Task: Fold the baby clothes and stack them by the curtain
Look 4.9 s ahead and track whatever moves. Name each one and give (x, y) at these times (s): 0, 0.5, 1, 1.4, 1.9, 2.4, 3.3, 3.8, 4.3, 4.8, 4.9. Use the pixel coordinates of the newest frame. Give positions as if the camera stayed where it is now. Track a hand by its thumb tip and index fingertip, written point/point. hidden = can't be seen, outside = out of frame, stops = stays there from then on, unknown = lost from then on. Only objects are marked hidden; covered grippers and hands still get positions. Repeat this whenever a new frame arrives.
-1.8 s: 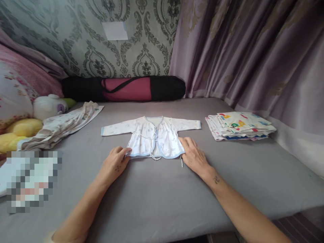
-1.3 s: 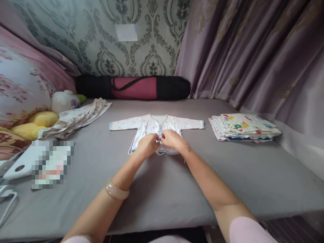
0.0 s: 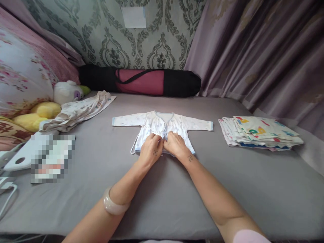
left hand: (162, 141)/(163, 142) (163, 144)/(166, 144) (156, 143)/(160, 144) (162, 141)/(158, 144) (160, 143)/(156, 147) (168, 146)/(166, 147) (166, 149)/(167, 138) (167, 148)/(166, 137) (165, 148)/(164, 137) (160, 144)/(164, 137) (160, 145)/(163, 137)
right hand: (167, 140)/(168, 138) (167, 134)/(168, 136) (161, 137)/(158, 138) (183, 136)/(187, 142) (187, 150)/(193, 156) (180, 135)/(179, 137) (169, 119)/(167, 118) (169, 121)/(166, 121) (170, 131)/(170, 122) (167, 163)/(164, 147) (167, 172)/(163, 154)

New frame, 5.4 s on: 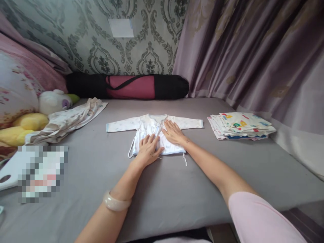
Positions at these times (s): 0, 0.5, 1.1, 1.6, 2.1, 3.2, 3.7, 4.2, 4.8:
left hand: (161, 148)/(159, 137) (159, 148)/(158, 138) (130, 142)/(129, 145) (128, 146)/(126, 148) (126, 139)/(125, 141) (146, 125)/(151, 124) (137, 137)/(141, 135) (146, 138)/(145, 131) (143, 139)/(143, 132)
right hand: (162, 129)/(163, 122) (164, 153)/(159, 141) (171, 183)/(162, 169) (170, 174)/(162, 171) (153, 139)/(150, 140) (157, 131)/(154, 132) (159, 120)/(156, 119) (157, 126)/(156, 124) (157, 124)/(155, 120)

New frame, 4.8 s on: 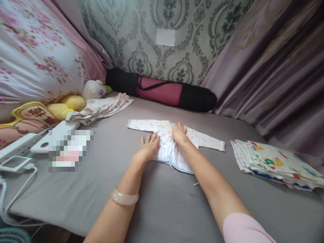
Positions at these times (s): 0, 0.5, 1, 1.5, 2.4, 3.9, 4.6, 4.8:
left hand: (159, 145)/(160, 137) (157, 153)/(161, 143) (154, 152)/(158, 139) (150, 154)/(146, 154) (146, 152)/(143, 153) (170, 149)/(170, 146) (176, 155)/(177, 145) (177, 156)/(176, 145)
right hand: (175, 134)/(174, 128) (162, 128)/(161, 125) (160, 125)/(163, 121) (160, 149)/(158, 144) (142, 180)/(145, 163) (183, 151)/(177, 150) (182, 159)/(181, 148) (187, 178)/(183, 163)

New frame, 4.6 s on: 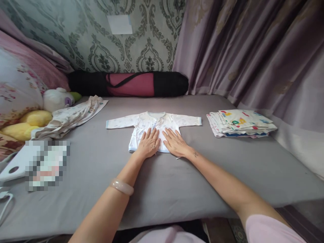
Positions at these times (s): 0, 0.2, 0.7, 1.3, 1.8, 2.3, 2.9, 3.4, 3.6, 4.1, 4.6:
left hand: (159, 140)/(159, 131) (160, 140)/(158, 131) (169, 138)/(170, 131) (172, 125)/(174, 118) (179, 126)/(175, 117) (178, 127)/(175, 117) (161, 107)/(160, 110) (157, 117)/(157, 110) (155, 117)/(157, 114) (153, 120)/(155, 117) (152, 121)/(155, 117)
right hand: (165, 142)/(163, 132) (170, 156)/(166, 144) (190, 141)/(184, 145) (199, 121)/(200, 120) (200, 113)/(197, 115) (181, 105)/(180, 105) (171, 106)/(170, 107) (187, 104)/(180, 105) (180, 107)/(176, 109) (160, 120)/(163, 116) (166, 120)/(170, 114)

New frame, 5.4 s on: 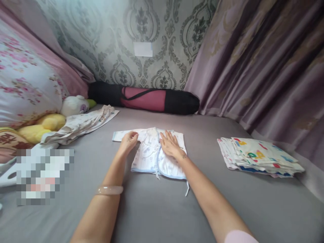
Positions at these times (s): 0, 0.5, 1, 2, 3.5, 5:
left hand: (138, 134)/(139, 135) (119, 133)/(117, 132) (117, 135)/(113, 137) (137, 120)/(137, 122) (146, 135)/(150, 130) (155, 156)/(154, 147)
right hand: (162, 139)/(163, 133) (158, 137)/(159, 133) (151, 134)/(153, 130) (161, 129)/(158, 129) (175, 134)/(173, 128) (167, 135)/(168, 130)

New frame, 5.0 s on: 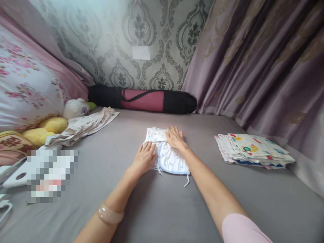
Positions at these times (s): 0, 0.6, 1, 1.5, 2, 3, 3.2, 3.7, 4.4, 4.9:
left hand: (155, 154)/(155, 145) (156, 157)/(155, 149) (155, 158)/(155, 150) (154, 156)/(151, 148) (144, 156)/(147, 150) (145, 157)/(149, 149) (143, 154)/(146, 147) (142, 152)/(140, 150) (143, 165)/(145, 157) (138, 162)/(146, 156)
right hand: (166, 134)/(167, 129) (157, 135)/(156, 130) (155, 138)/(154, 132) (144, 135)/(145, 129) (142, 135)/(145, 129) (154, 154)/(155, 144) (178, 160)/(172, 157) (187, 181)/(184, 184) (200, 173)/(187, 167) (190, 168)/(181, 164)

